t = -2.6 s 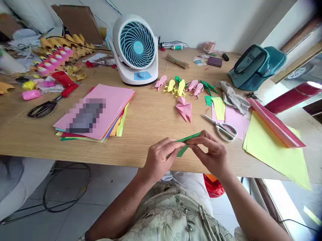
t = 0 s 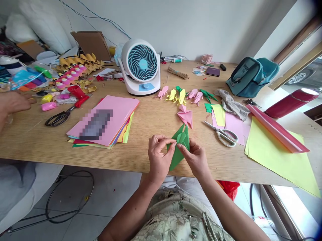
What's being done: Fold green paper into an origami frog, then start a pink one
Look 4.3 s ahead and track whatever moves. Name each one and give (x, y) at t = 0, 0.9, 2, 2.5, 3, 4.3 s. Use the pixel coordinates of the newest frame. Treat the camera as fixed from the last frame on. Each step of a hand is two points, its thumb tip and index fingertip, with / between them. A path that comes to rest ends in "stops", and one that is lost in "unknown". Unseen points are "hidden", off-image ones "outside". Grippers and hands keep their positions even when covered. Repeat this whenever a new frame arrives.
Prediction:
green folded origami paper: (179, 145) (179, 146) (177, 141) (176, 136) (182, 134) (185, 147)
left hand: (174, 142)/(176, 141) (175, 142)/(177, 145) (177, 133)/(174, 137) (174, 130)/(173, 131) (180, 132)/(180, 129) (181, 159)/(185, 150)
right hand: (179, 145)/(182, 150) (178, 147)/(183, 154) (176, 152)/(176, 153) (181, 150)/(178, 155) (197, 153)/(190, 142) (189, 157)/(183, 152)

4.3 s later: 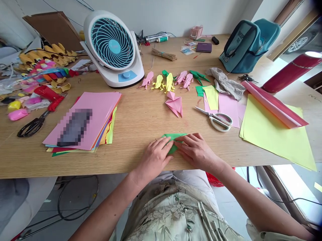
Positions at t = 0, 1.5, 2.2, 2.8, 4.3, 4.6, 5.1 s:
green folded origami paper: (174, 140) (169, 137) (169, 142) (169, 138) (166, 147) stops
left hand: (171, 153)/(175, 143) (168, 137)/(164, 138) (172, 142)/(168, 143) (168, 143)/(166, 144) (168, 148)/(166, 147) (168, 148)/(163, 150) (165, 148)/(160, 153)
right hand: (179, 150)/(173, 145) (179, 127)/(176, 118) (174, 132)/(177, 138) (177, 136)/(174, 130) (181, 134)/(176, 134) (171, 147)/(167, 145) (172, 145)/(177, 146)

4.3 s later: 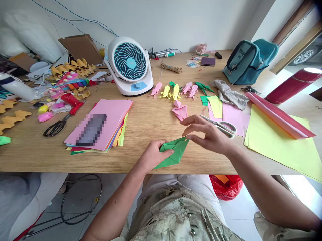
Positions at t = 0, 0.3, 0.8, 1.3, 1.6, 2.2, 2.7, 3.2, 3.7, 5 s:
green folded origami paper: (174, 150) (172, 151) (172, 150) (174, 145) (174, 146) (175, 144) (172, 143) (172, 141) stops
left hand: (175, 151)/(173, 151) (175, 151)/(171, 153) (173, 152)/(168, 156) (172, 146)/(171, 148) (171, 155)/(174, 151) (173, 155)/(177, 149) (171, 154)/(173, 152) stops
right hand: (188, 138)/(183, 138) (178, 150)/(175, 148) (179, 148)/(183, 149) (185, 149)/(180, 141) (181, 154)/(177, 150) (180, 152)/(178, 150) (180, 151)/(179, 151) (180, 153)/(176, 153) (178, 152)/(175, 151) (180, 148)/(174, 145)

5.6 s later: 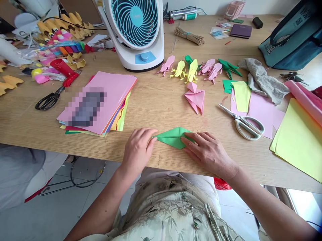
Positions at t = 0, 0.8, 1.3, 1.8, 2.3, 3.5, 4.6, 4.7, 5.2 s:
left hand: (156, 138)/(160, 133) (153, 135)/(154, 138) (157, 140)/(155, 141) (158, 143)/(155, 143) (156, 142)/(154, 142) (157, 142)/(160, 142) (158, 141)/(159, 138) (157, 140)/(159, 137) (153, 141)/(157, 133)

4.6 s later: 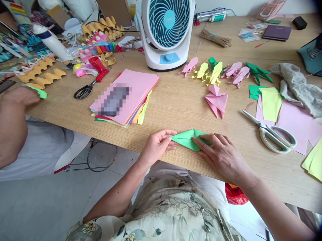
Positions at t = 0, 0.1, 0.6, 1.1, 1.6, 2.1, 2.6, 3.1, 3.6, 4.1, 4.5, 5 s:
green folded origami paper: (190, 139) (190, 139) (190, 140) (190, 139) (189, 140) (189, 140) (189, 140) (188, 140) (188, 140) (192, 138) (193, 136) (196, 135)
left hand: (175, 137)/(176, 134) (174, 137)/(176, 134) (170, 137)/(174, 130) (173, 140)/(173, 139) (171, 138)/(169, 145) (170, 138)/(166, 145) (171, 139)/(167, 146) (171, 140)/(164, 144) (168, 137)/(164, 142) (191, 151)/(199, 144) (193, 150)/(198, 145) (195, 148)/(199, 144)
right hand: (200, 151)/(194, 139) (200, 151)/(194, 139) (200, 151)/(194, 140) (200, 151)/(194, 140) (200, 151)/(193, 140) (200, 152)/(193, 140) (200, 152)/(193, 140) (200, 152)/(192, 140) (200, 152)/(192, 139) (199, 152)/(193, 139) (202, 148)/(197, 144) (204, 145)/(200, 146)

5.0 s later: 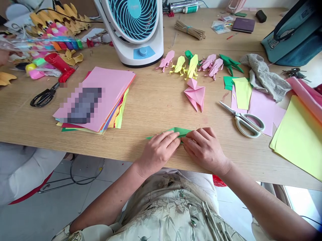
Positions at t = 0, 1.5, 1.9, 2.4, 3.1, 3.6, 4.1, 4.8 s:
green folded origami paper: (178, 133) (177, 141) (178, 141) (178, 140) stops
left hand: (177, 146)/(181, 141) (172, 148)/(177, 146) (172, 149)/(177, 149) (172, 148)/(176, 149) (172, 145)/(176, 149) (172, 144)/(176, 148) (171, 142)/(174, 146) (170, 144)/(171, 147)
right hand: (185, 142)/(183, 143) (187, 151)/(182, 146) (192, 150)/(186, 146) (185, 149)/(184, 152) (185, 147)/(185, 150) (185, 146)/(185, 149) (185, 145)/(186, 149) (182, 144)/(187, 147)

